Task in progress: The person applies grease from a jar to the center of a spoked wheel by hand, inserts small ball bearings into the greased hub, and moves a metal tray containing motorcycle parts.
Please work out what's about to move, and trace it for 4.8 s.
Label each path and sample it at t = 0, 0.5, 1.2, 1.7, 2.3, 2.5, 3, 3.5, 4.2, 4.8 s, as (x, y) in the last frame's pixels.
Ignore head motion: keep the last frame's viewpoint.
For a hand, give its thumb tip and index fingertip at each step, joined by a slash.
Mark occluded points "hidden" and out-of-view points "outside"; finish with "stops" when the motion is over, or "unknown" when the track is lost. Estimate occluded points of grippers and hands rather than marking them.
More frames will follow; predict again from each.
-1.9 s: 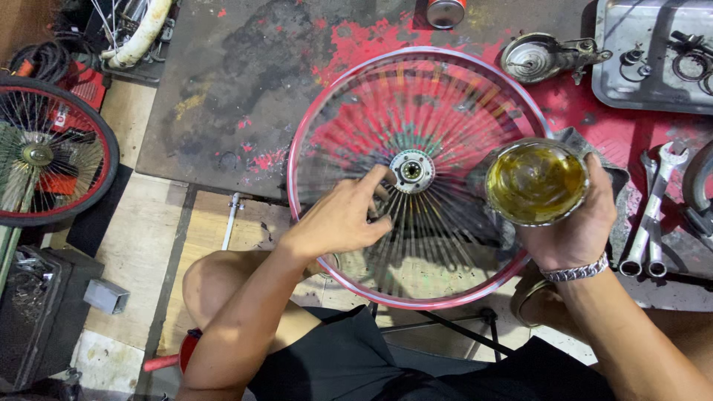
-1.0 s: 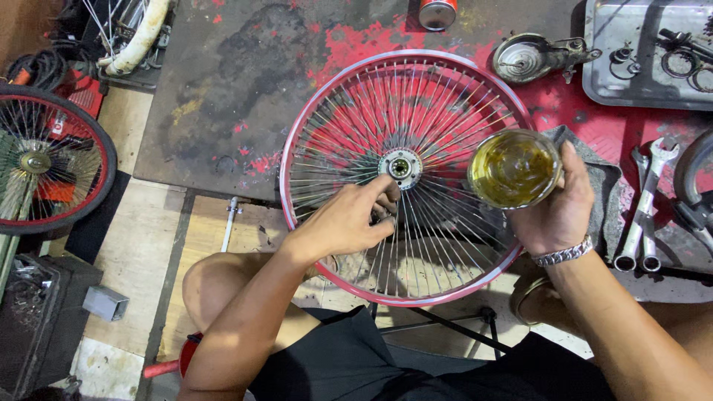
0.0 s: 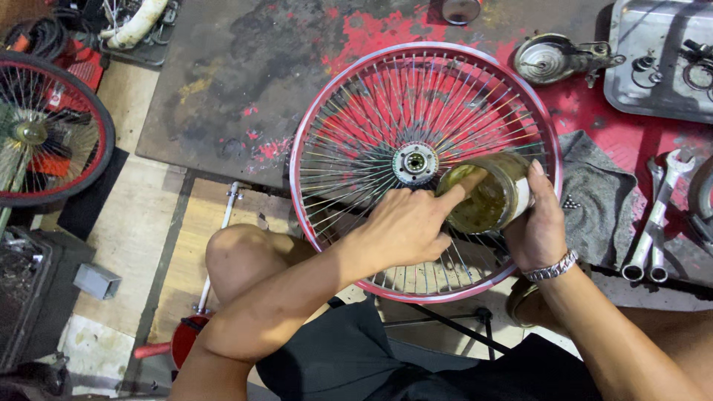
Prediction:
jar of yellow grease: (486, 194) (484, 194) (518, 182) (514, 183) stops
left hand: (443, 240)/(474, 173) (439, 241)/(428, 219) (419, 214)/(447, 169) (391, 197)/(417, 155) (398, 204)/(419, 160) (399, 206)/(422, 166) (395, 197)/(413, 159) (402, 203)/(425, 163) (384, 182)/(415, 152) (382, 186)/(400, 169)
right hand: (537, 167)/(506, 160) (525, 177)/(501, 161) (576, 160)/(540, 151) (571, 161)/(536, 153) (569, 161)/(532, 153) stops

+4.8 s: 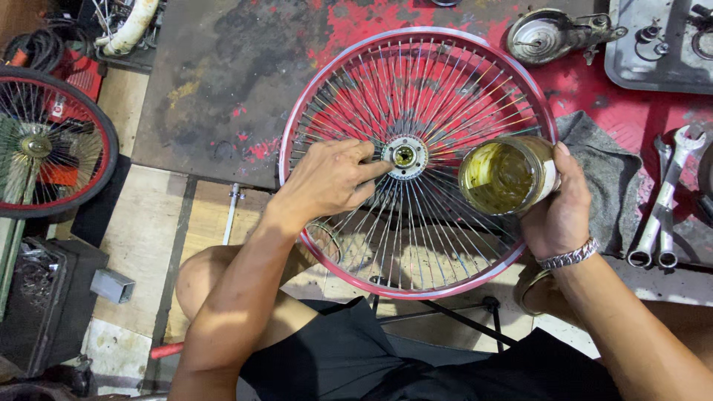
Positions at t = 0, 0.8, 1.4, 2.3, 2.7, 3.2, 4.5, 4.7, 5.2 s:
jar of yellow grease: (507, 175) (508, 172) (521, 163) (512, 168) (509, 167) (505, 169) stops
left hand: (370, 184)/(388, 165) (378, 186)/(401, 159) (363, 187)/(374, 124) (378, 201)/(398, 153) (379, 197)/(399, 150) (379, 199)/(398, 153) (381, 198)/(400, 159) (375, 192)/(395, 164) (376, 191)/(390, 142)
right hand: (564, 148)/(530, 141) (565, 147)/(529, 141) (584, 135)/(539, 129) (571, 140)/(522, 131) (571, 138)/(526, 129) (565, 139)/(523, 130) (564, 138)/(520, 131) (566, 139)/(522, 132) (559, 139)/(520, 131)

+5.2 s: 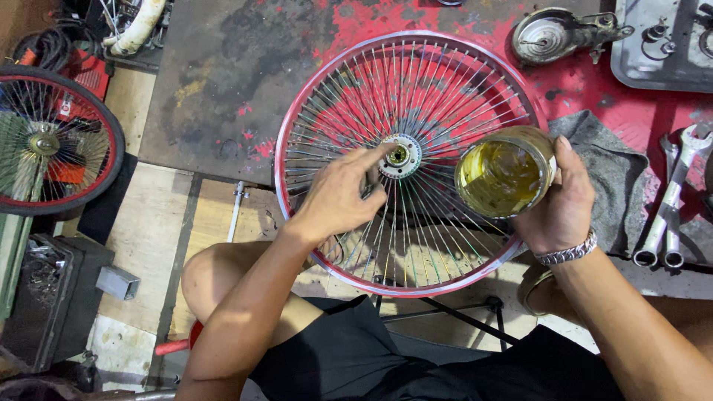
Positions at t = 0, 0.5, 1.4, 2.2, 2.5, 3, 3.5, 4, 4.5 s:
left hand: (379, 192)/(393, 142) (366, 169)/(395, 142) (364, 180)/(392, 152) (381, 191)/(394, 143) (388, 203)/(383, 137) (393, 203)/(393, 140) (388, 200)/(401, 150) (375, 189)/(387, 157) (383, 186)/(394, 148)

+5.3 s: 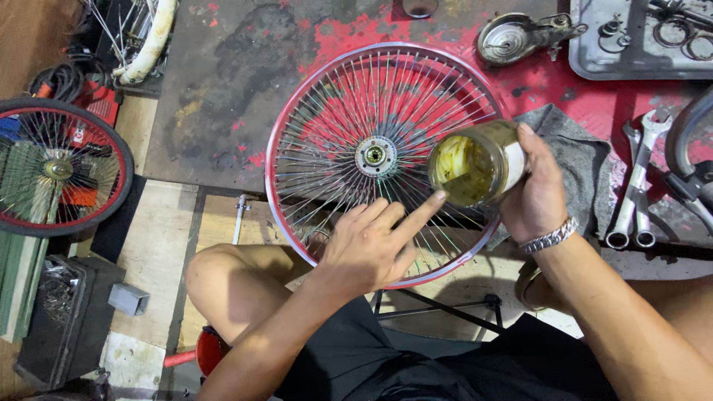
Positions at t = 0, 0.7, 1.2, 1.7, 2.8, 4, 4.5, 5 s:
red spoked wheel rim without tire: (388, 165) (388, 165) (388, 165) (388, 165) (382, 163) (390, 185) stops
jar of yellow grease: (477, 164) (489, 161) (476, 164) (492, 161) (608, 130) (549, 144) (525, 154) (502, 170)
left hand: (413, 245)/(441, 191) (415, 241)/(439, 189) (396, 213)/(440, 177) (383, 261)/(382, 240) (417, 271)/(393, 185) (336, 277)/(358, 251) (336, 276)/(352, 267) (365, 321)/(394, 315)
right hand: (528, 123)/(494, 125) (544, 125)/(508, 124) (526, 121)/(498, 132) (542, 108)/(499, 127) (693, 113)/(595, 104) (617, 109)/(539, 121) (584, 113)/(516, 118) (557, 127)/(510, 128)

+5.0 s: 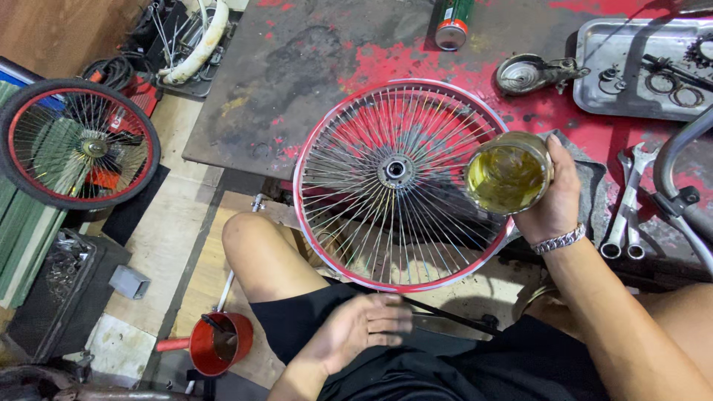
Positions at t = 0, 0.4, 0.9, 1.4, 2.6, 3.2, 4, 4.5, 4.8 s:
jar of yellow grease: (509, 173) (487, 184) (479, 191) (486, 178) (487, 174) (480, 176) (468, 173) (462, 169) (474, 184)
left hand: (378, 297)/(402, 299) (435, 269)/(443, 231) (442, 265)/(454, 226) (391, 218)/(402, 190) (388, 189)/(389, 167) (386, 189)/(395, 166) (450, 208)/(450, 119) (457, 203)/(428, 110) (453, 217)/(444, 127)
right hand: (556, 138)/(518, 138) (529, 149)/(500, 148) (509, 160)/(491, 148) (527, 145)/(506, 146) (528, 139)/(506, 140) (516, 139)/(491, 144) (511, 145)/(476, 151) (505, 152)/(474, 150) (503, 160)/(477, 159)

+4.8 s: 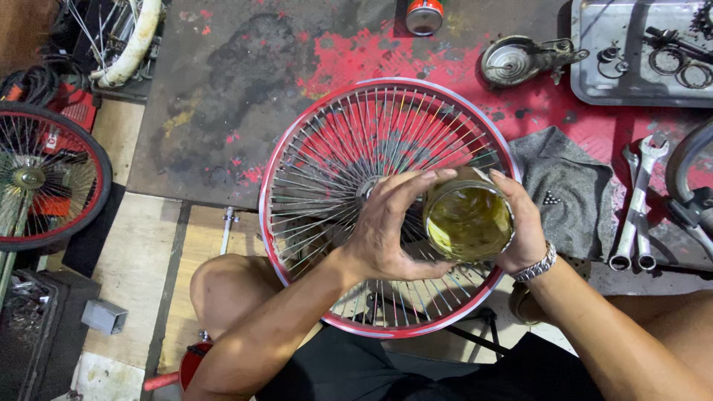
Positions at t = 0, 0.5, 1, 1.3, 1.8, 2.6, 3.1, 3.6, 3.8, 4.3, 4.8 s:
jar of yellow grease: (469, 217) (450, 217) (462, 205) (454, 205) (454, 206) (466, 200) (488, 195) (487, 200) (488, 222) (488, 222) (492, 208)
left hand: (448, 266)/(431, 178) (445, 260)/(426, 176) (439, 264)/(440, 202) (432, 228)/(438, 196) (430, 224)/(431, 196) (398, 223)/(438, 202) (350, 216)/(373, 189) (350, 223)/(377, 199) (354, 224)/(377, 201) (359, 225)/(373, 205) (358, 228)/(366, 207)
right hand: (498, 176)/(468, 175) (492, 189)/(461, 186) (502, 162)/(464, 169) (497, 168)/(466, 170) (492, 176)/(465, 173) (515, 174)/(482, 168) (540, 164)/(501, 161) (535, 165)/(501, 163) (521, 174)/(485, 183) (518, 178)/(474, 180) (536, 164)/(487, 164)

